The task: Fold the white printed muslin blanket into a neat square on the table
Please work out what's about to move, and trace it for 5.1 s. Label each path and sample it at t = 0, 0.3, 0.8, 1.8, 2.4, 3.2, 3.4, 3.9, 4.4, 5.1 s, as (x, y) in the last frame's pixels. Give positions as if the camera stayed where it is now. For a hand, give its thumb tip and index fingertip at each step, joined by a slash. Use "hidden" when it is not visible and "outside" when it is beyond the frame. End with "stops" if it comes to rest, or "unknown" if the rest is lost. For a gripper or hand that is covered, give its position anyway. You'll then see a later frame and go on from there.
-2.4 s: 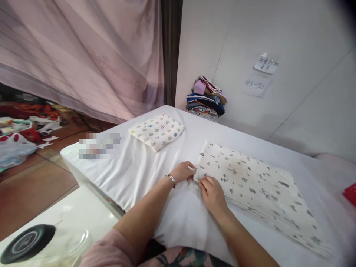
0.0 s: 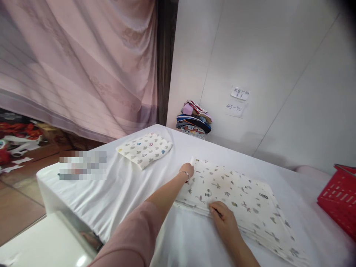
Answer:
white printed muslin blanket: (233, 197) (233, 195) (231, 194) (234, 189) (233, 186) (215, 197) (214, 197) (218, 192) (217, 194) (213, 199)
right hand: (213, 208)/(208, 209) (219, 206)/(215, 205) (259, 214)/(261, 206) (203, 171)/(205, 164) (196, 164)/(196, 159) (190, 162)/(192, 161) (189, 162)/(191, 161) (197, 161)/(192, 157) (196, 163)/(195, 161) (193, 159)/(194, 158)

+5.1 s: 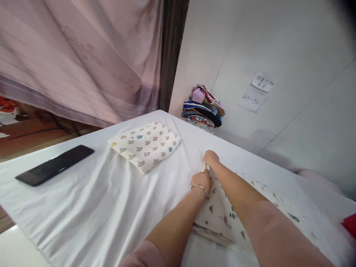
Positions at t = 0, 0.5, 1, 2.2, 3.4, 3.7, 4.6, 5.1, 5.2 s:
white printed muslin blanket: (231, 215) (237, 214) (262, 203) (264, 225) (274, 235) (261, 224) (268, 229) (274, 233) (276, 233)
right hand: (204, 159)/(205, 157) (209, 155)/(207, 156) (207, 165)/(204, 158) (211, 237)/(207, 214) (213, 256)/(206, 229) stops

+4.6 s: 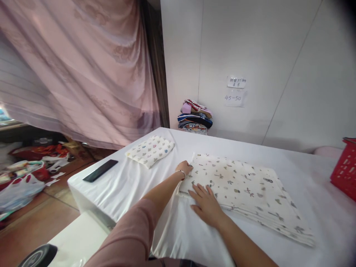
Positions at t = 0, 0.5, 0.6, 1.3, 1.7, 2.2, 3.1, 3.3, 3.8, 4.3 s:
white printed muslin blanket: (238, 188) (240, 189) (241, 189) (242, 188) (237, 187) (233, 179) (225, 179) stops
left hand: (192, 168)/(189, 167) (191, 173)/(187, 171) (190, 176)/(186, 174) (184, 188)/(182, 183) (187, 184)/(188, 177) (193, 185)/(195, 178) (196, 183)/(195, 175) stops
right hand: (193, 206)/(189, 192) (193, 206)/(189, 192) (193, 206)/(189, 192) (194, 206)/(190, 192) (194, 207)/(189, 192) (192, 205)/(191, 192) (319, 226)/(314, 233) (307, 220)/(313, 237) (308, 220)/(317, 228) (305, 221)/(314, 232)

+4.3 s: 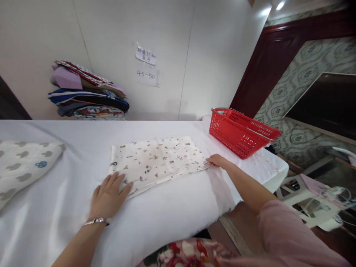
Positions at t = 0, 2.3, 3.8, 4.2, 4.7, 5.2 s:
right hand: (206, 160)/(209, 163) (203, 165)/(207, 164) (210, 165)/(206, 165) (209, 166)/(205, 167) (195, 171)/(191, 172) (168, 179)/(162, 171)

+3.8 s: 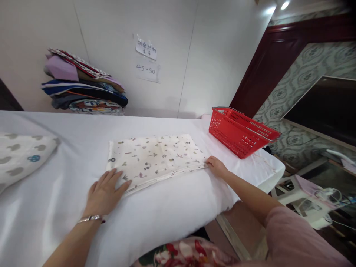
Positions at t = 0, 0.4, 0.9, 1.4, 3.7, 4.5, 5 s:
white printed muslin blanket: (158, 158) (158, 158) (159, 159) (162, 158) (184, 152) stops
left hand: (126, 181)/(122, 172) (126, 183)/(121, 174) (127, 184)/(121, 175) (113, 183)/(103, 176) (185, 161)/(183, 155) (179, 159)/(181, 154) (178, 160)/(181, 155)
right hand: (209, 164)/(205, 164) (208, 164)/(204, 166) (194, 169)/(190, 170) (167, 177)/(161, 168) (194, 146)/(194, 142) (193, 141)/(193, 139) (191, 139)/(193, 136)

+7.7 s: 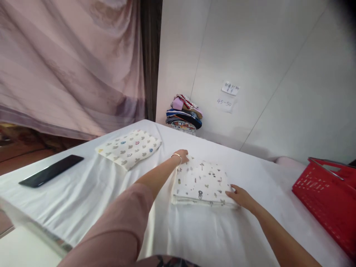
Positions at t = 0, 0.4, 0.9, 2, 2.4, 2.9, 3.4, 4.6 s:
left hand: (190, 162)/(189, 156) (177, 175)/(177, 170) (180, 193)/(182, 191) (177, 201)/(181, 194) (176, 197)/(180, 192) (180, 191)/(183, 188) (178, 197)/(182, 196) (179, 204)/(188, 198)
right hand: (229, 190)/(231, 186) (235, 203)/(233, 191) (234, 207)/(226, 196) (238, 208)/(234, 197) (243, 202)/(239, 195) (241, 196)/(238, 191) (242, 197)/(238, 193) (235, 209)/(227, 196)

